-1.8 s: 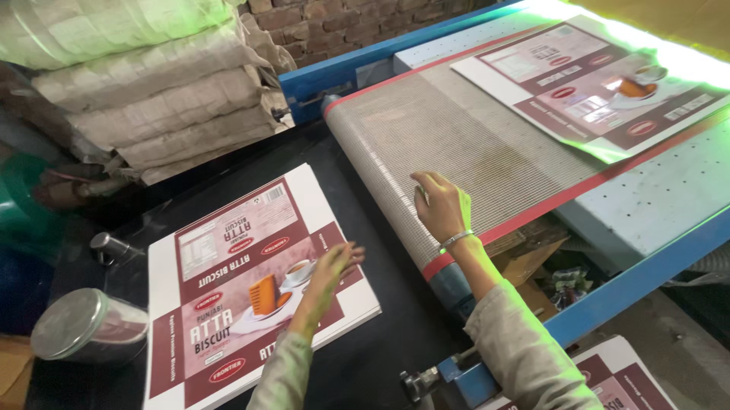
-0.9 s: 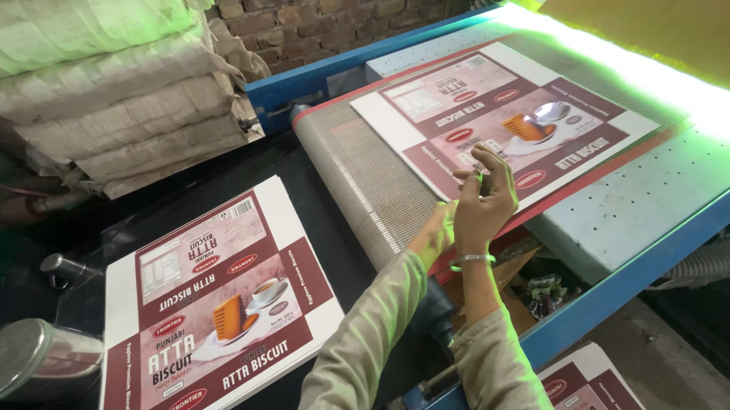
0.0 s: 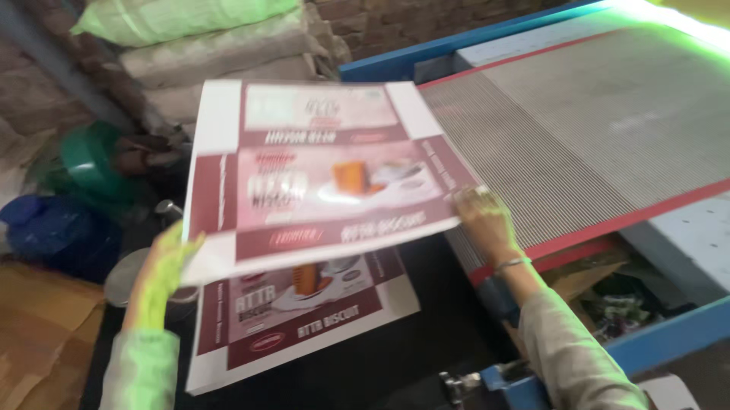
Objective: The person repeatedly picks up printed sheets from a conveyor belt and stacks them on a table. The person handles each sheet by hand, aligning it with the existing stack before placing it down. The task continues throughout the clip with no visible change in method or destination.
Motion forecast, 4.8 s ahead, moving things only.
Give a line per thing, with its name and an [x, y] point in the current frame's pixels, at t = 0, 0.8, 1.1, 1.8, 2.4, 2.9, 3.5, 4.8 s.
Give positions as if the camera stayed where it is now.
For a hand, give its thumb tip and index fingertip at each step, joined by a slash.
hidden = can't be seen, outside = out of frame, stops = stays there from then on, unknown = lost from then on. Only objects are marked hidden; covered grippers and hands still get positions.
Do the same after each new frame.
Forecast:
printed biscuit carton sheet: [323, 163] [296, 260] [300, 263] [302, 253] [302, 253] [302, 253] [302, 253] hidden
printed biscuit carton sheet: hidden [572, 54] [572, 54] [572, 54] [572, 54] [647, 107] [406, 120] [296, 259]
left hand: [202, 240]/[205, 217] [201, 360]/[192, 335] [213, 389]/[212, 344] [226, 343]/[223, 309] [479, 200]/[491, 215] [592, 187]/[593, 193] [289, 183]/[290, 180] [222, 396]/[206, 359]
right hand: [465, 209]/[458, 191] [419, 317]/[395, 279] [417, 315]/[391, 278] [443, 234]/[439, 193] [647, 164]/[671, 137] [666, 157]/[692, 130] [504, 203]/[489, 166] [423, 314]/[399, 286]

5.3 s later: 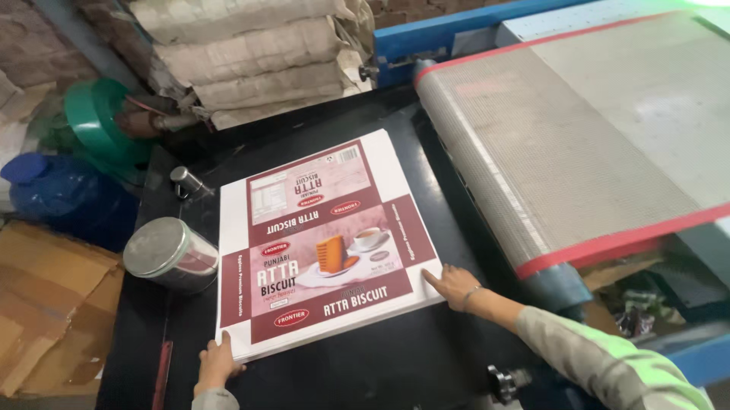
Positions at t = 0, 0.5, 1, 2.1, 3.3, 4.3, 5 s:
printed biscuit carton sheet: hidden outside outside outside [331, 183] [321, 238] [317, 230]
left hand: [246, 369]/[224, 329] [247, 366]/[223, 325] [228, 360]/[226, 324] [556, 199]/[564, 195] [217, 288]/[219, 277] [238, 378]/[221, 332] [244, 368]/[228, 319]
right hand: [452, 295]/[424, 267] [454, 297]/[425, 261] [454, 253]/[435, 221] [592, 174]/[596, 147] [466, 244]/[446, 223] [441, 291]/[438, 256] [444, 243]/[438, 215]

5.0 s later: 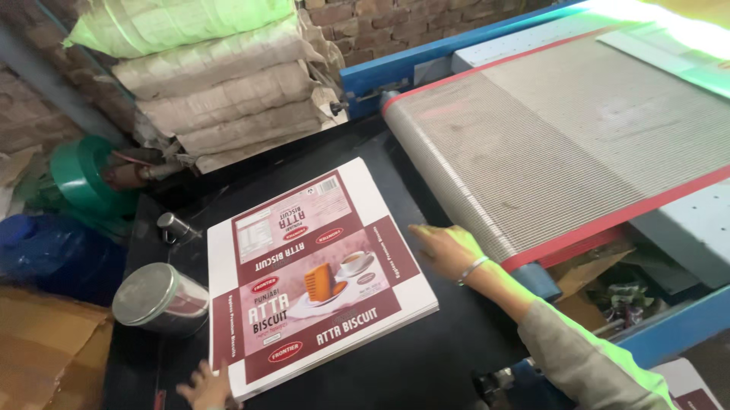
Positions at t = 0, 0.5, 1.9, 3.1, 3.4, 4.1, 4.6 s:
printed biscuit carton sheet: [684, 55] [684, 55] [684, 55] [309, 212] [319, 262] [310, 263] [314, 259]
left hand: [241, 399]/[223, 350] [368, 331]/[344, 305] [561, 191]/[564, 201] [200, 318]/[198, 309] [233, 365]/[220, 356] [243, 406]/[231, 359] [247, 401]/[227, 354]
right hand: [423, 253]/[415, 227] [491, 198]/[487, 186] [649, 141]/[641, 132] [414, 276]/[391, 260] [419, 327]/[394, 320] [426, 321]/[409, 271] [423, 250]/[416, 221]

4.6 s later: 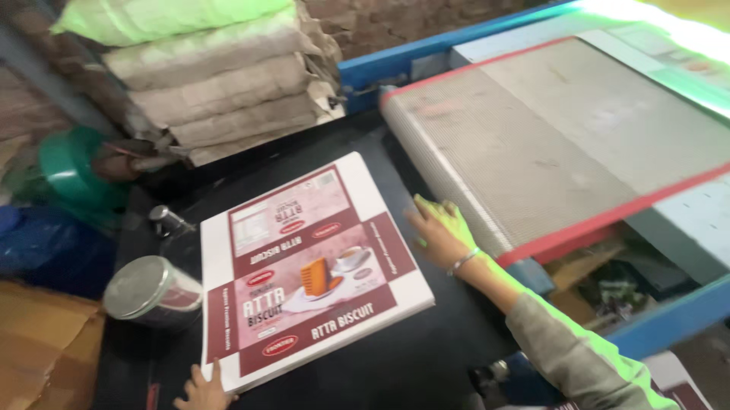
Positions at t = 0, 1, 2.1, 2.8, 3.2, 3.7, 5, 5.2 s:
printed biscuit carton sheet: [679, 63] [679, 63] [579, 107] [380, 150] [301, 257] [306, 255] [296, 253] [296, 253]
left hand: [239, 400]/[217, 353] [380, 271]/[385, 267] [518, 188]/[519, 195] [263, 230]/[260, 219] [210, 354]/[193, 335] outside/[213, 352] [347, 311]/[338, 284] [404, 299]/[400, 279]
right hand: [416, 244]/[410, 215] [505, 179]/[501, 167] [608, 143]/[604, 126] [468, 208]/[452, 183] [405, 302]/[383, 287] [421, 290]/[414, 254] [489, 196]/[492, 162] [496, 190]/[501, 157]

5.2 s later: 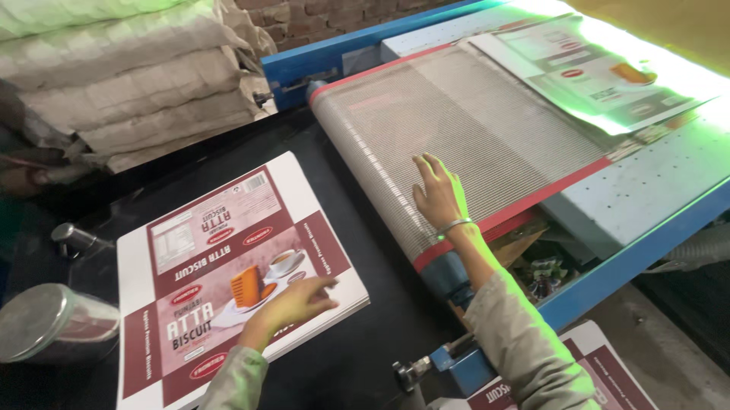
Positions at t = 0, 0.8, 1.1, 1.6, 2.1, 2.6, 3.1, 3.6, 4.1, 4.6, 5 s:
printed biscuit carton sheet: [599, 66] [599, 66] [599, 66] [507, 93] [337, 176] [211, 283] [228, 274] [238, 264] stops
left hand: [331, 305]/[329, 284] [400, 204]/[416, 211] [423, 191]/[439, 200] [458, 181]/[461, 188] [251, 247]/[253, 239] [130, 407]/[122, 400] outside outside [272, 338]/[236, 328] [299, 332]/[276, 323] [284, 328]/[267, 323]
right hand: [414, 187]/[416, 155] [461, 151]/[463, 127] [474, 142]/[479, 118] [504, 140]/[507, 116] [368, 249]/[354, 195] [330, 314]/[306, 304] [347, 301]/[343, 256] [333, 290]/[319, 252] [377, 218]/[372, 199] [388, 207]/[385, 195] [395, 194]/[391, 182]

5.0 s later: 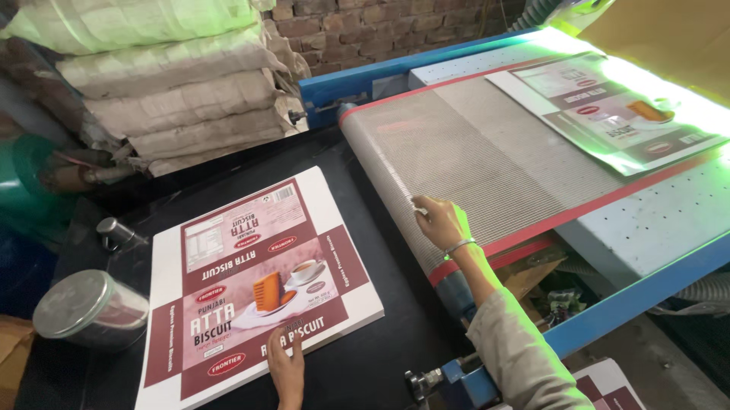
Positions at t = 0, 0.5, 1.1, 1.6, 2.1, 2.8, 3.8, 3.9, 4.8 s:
printed biscuit carton sheet: [610, 105] [610, 105] [610, 105] [533, 123] [350, 182] [237, 274] [254, 269] stops
left hand: [298, 335]/[282, 329] [352, 264]/[363, 259] [464, 215]/[474, 222] [479, 199]/[483, 199] [259, 235]/[258, 225] [171, 382]/[143, 373] [169, 406]/[155, 375] [188, 405]/[168, 366] [370, 277]/[372, 271]
right hand: [417, 212]/[413, 200] [458, 181]/[454, 166] [505, 167]/[506, 146] [513, 165]/[517, 144] [414, 236]/[405, 195] [389, 314]/[358, 294] [379, 256]/[369, 228] [397, 239]/[390, 214] [432, 213]/[428, 197]

